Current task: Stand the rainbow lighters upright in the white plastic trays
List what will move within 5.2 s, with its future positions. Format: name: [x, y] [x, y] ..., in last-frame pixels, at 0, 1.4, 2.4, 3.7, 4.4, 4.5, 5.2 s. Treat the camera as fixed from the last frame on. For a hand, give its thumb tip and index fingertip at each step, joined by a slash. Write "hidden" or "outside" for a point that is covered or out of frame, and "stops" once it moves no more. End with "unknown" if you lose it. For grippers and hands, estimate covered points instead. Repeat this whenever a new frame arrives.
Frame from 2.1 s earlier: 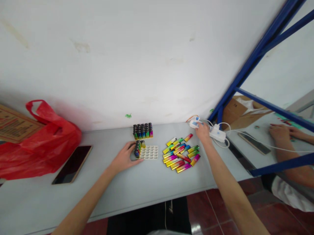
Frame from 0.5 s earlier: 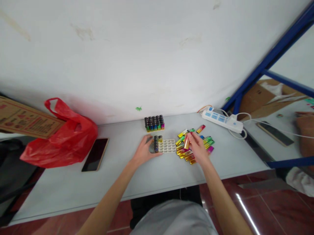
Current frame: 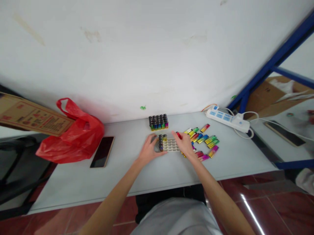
red and gold lighter: [179, 136] [170, 139] [165, 138] stops
right hand: [172, 131]/[179, 142] [168, 139]/[170, 142] [215, 150]/[214, 149] [205, 151]/[211, 142] [205, 151]/[212, 141] [205, 151]/[212, 141] [216, 150]/[216, 144]

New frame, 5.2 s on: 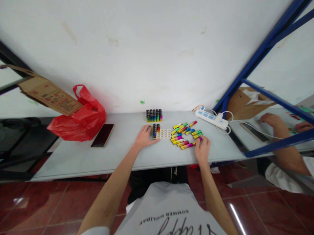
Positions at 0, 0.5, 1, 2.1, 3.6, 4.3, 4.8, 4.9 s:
magenta and gold lighter: [198, 141] [199, 139] [201, 142] hidden [168, 124] [159, 124] stops

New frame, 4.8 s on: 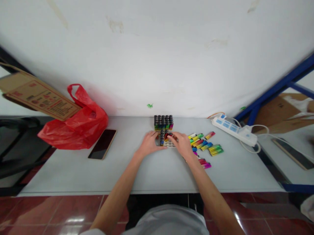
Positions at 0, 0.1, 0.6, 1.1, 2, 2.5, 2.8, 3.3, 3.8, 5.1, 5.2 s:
green and gold lighter: [198, 137] [198, 137] [198, 137] [198, 137] [195, 131] [177, 130] [178, 136] [179, 137] [177, 138] [167, 139] [167, 139]
right hand: [168, 136]/[168, 137] [165, 137]/[167, 138] [184, 130]/[183, 132] [194, 135]/[199, 131] [189, 129]/[191, 124] [171, 127]/[174, 133] [172, 132]/[181, 140] [173, 134]/[179, 141] [170, 136]/[172, 140] [186, 129]/[188, 129] [189, 129]/[193, 128]

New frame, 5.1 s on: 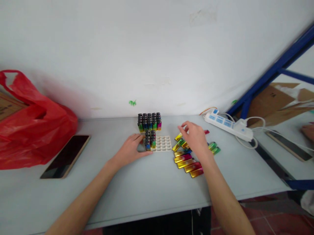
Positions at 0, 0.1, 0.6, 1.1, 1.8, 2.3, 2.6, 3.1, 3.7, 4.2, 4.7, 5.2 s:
silver and gold lighter: [181, 135] [180, 135] [178, 127] [164, 132] [167, 137] [167, 137] [165, 133] [153, 148] [151, 145] [147, 147] stops
red and gold lighter: [207, 132] [207, 132] [207, 132] [207, 132] [207, 132] [207, 132] [207, 132] [207, 132] [207, 132] [200, 134] [187, 127] [169, 135]
left hand: [154, 152]/[145, 145] [154, 152]/[145, 145] [153, 153]/[146, 144] [153, 153]/[145, 145] [153, 152]/[145, 145] [153, 153]/[145, 145] [153, 152]/[146, 144] [154, 153]/[147, 144] [153, 151]/[146, 145] [153, 152]/[146, 144] [153, 152]/[146, 144] [156, 153]/[149, 138]
right hand: [177, 128]/[180, 128] [181, 128]/[184, 126] [176, 129]/[175, 127] [160, 133]/[166, 139] [167, 133]/[170, 144] [168, 133]/[171, 144] [166, 129]/[166, 141] [154, 142]/[156, 145] [151, 149]/[157, 150] [197, 127]/[200, 127] [185, 129]/[182, 122] [162, 133]/[165, 140]

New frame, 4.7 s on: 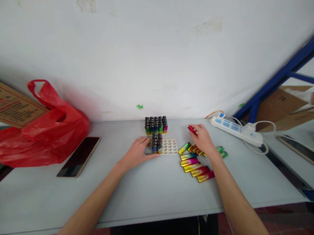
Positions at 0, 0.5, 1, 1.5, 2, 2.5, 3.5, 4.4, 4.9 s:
red and gold lighter: [193, 131] [176, 138] [177, 139] [176, 139] [168, 140] [163, 141] stops
blue and gold lighter: [209, 151] [209, 151] [209, 151] [209, 151] [209, 151] [209, 151] [206, 139] [180, 140] [179, 141]
right hand: [191, 132]/[188, 126] [169, 136]/[172, 143] [171, 137]/[177, 145] [169, 136]/[175, 144] [167, 139]/[170, 145] [165, 142]/[166, 139] [202, 143]/[203, 131] [177, 130]/[180, 145] [177, 133]/[180, 148]

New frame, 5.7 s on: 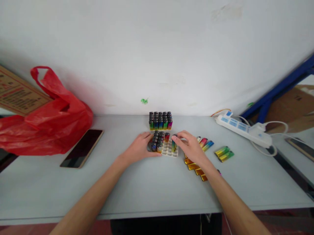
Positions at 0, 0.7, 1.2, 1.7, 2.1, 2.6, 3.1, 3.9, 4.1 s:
blue and gold lighter: [174, 144] [166, 139] stops
green and gold lighter: [226, 156] [226, 156] [226, 156] [227, 154] [231, 148] [186, 129] [184, 138] [181, 136] [176, 139]
right hand: [173, 136]/[174, 141] [164, 141]/[170, 148] [201, 122]/[197, 135] [223, 155]/[230, 152] [231, 146]/[238, 141] [179, 125]/[180, 133] [178, 137]/[184, 143] [174, 135]/[178, 141] [172, 138]/[175, 143]

